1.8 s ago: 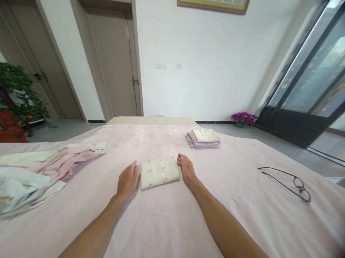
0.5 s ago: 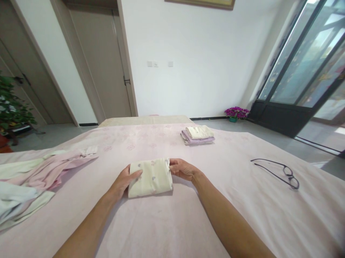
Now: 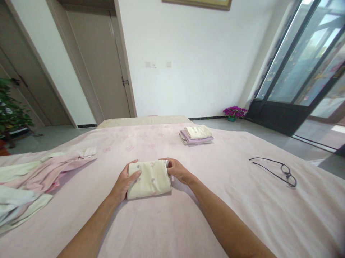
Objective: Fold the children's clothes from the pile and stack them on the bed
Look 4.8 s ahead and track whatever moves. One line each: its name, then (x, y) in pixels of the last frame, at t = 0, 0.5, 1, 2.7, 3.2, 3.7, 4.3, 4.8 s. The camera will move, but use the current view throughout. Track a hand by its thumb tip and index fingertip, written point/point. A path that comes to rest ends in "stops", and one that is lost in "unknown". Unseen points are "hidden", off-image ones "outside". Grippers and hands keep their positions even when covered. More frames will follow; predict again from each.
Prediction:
folded cream patterned garment: (149, 178) (148, 179) (152, 188) (202, 129) stops
left hand: (141, 170)/(137, 162) (139, 169)/(135, 162) (144, 173)/(142, 159) (142, 169)/(142, 162) (142, 168)/(142, 162) (142, 169)/(142, 163) (143, 169)/(145, 165) (143, 168)/(146, 166)
right hand: (163, 173)/(158, 164) (167, 180)/(159, 168) (171, 161)/(160, 166) (205, 127)/(202, 124) unknown

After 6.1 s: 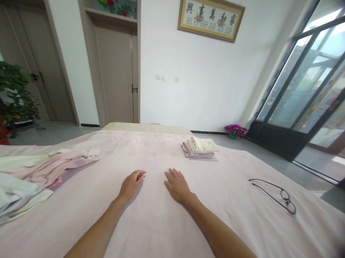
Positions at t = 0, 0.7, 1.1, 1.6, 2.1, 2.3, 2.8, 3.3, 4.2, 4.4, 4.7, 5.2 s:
white shirt with pink sleeves: (16, 188) (16, 188) outside (41, 181) (128, 189) stops
left hand: (143, 176)/(145, 173) (69, 170)/(70, 162) (38, 181)/(22, 181) (82, 165)/(85, 162) (108, 184)/(111, 178) (108, 186)/(110, 181) stops
right hand: (166, 182)/(165, 173) (168, 180)/(167, 173) (168, 180)/(167, 173) (169, 179)/(167, 173) (175, 175)/(172, 173) (175, 176)/(172, 174) stops

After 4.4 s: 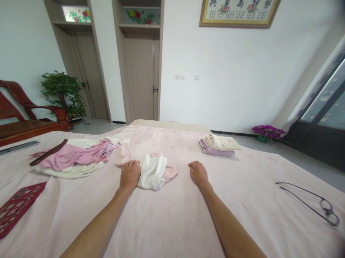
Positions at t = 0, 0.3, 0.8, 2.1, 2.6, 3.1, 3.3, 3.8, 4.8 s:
white shirt with pink sleeves: (153, 172) (153, 172) (153, 172) (157, 172) (170, 190) (168, 193) (171, 190) (170, 188) (174, 150)
left hand: (138, 166)/(140, 163) (138, 166)/(140, 163) (139, 166)/(140, 163) (149, 166)/(148, 167) (156, 167)/(157, 169) (151, 164)/(152, 165) (165, 163)/(166, 165) (169, 154)/(167, 156) (150, 123)/(147, 124)
right hand: (193, 168)/(190, 166) (193, 168)/(189, 166) (193, 168)/(189, 167) (181, 165)/(180, 167) (191, 162)/(188, 161) (189, 165)/(187, 167) (190, 160)/(188, 163) (182, 155)/(182, 157) (199, 132)/(195, 132)

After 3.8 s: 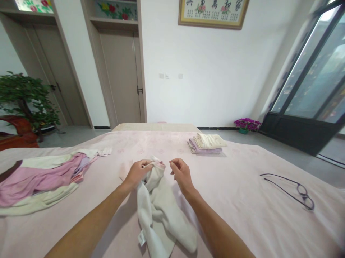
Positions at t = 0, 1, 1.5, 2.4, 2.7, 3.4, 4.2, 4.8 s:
white shirt with pink sleeves: (159, 202) (160, 159) (156, 161) (160, 183) (161, 178) (170, 163) (170, 159) (170, 159)
left hand: (154, 164)/(153, 165) (127, 132)/(124, 133) (127, 129)/(124, 131) (141, 150)/(139, 154) (151, 152)/(153, 150) (175, 163)/(173, 155) (177, 165)/(175, 155) (177, 166)/(179, 159)
right hand: (168, 164)/(169, 166) (184, 137)/(180, 137) (199, 136)/(198, 141) (184, 149)/(187, 153) (184, 148)/(185, 155) (211, 160)/(214, 161) (211, 158)/(209, 158) (196, 163)/(193, 163)

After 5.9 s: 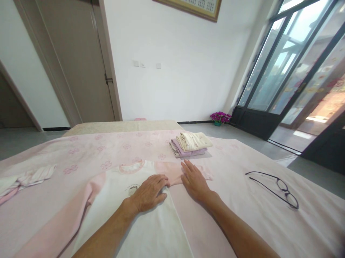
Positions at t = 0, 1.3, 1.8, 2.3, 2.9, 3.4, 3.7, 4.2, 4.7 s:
white shirt with pink sleeves: (134, 211) (126, 239) (129, 232) (131, 227) stops
left hand: (165, 195)/(170, 187) outside unknown
right hand: (186, 175)/(184, 164) (178, 176)/(181, 165) (178, 175)/(181, 166) (178, 174)/(181, 166) (179, 175)/(181, 165) (179, 175)/(181, 166) (180, 174)/(181, 166) (185, 173)/(185, 165) (171, 179)/(168, 168)

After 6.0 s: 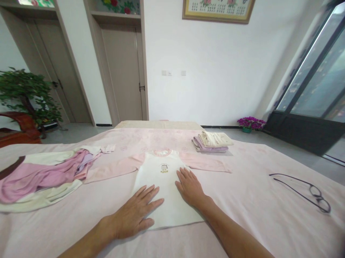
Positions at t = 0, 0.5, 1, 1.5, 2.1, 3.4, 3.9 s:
left hand: (152, 223)/(163, 202) (118, 170)/(120, 166) (96, 173)/(94, 169) (126, 165)/(125, 159) (131, 211)/(125, 215) (160, 161)/(159, 164) (153, 159)/(153, 161)
right hand: (178, 182)/(178, 172) (178, 182)/(177, 172) (178, 182)/(177, 172) (178, 181)/(175, 174) (166, 178)/(168, 175) (168, 166)/(163, 165) (161, 194)/(156, 194)

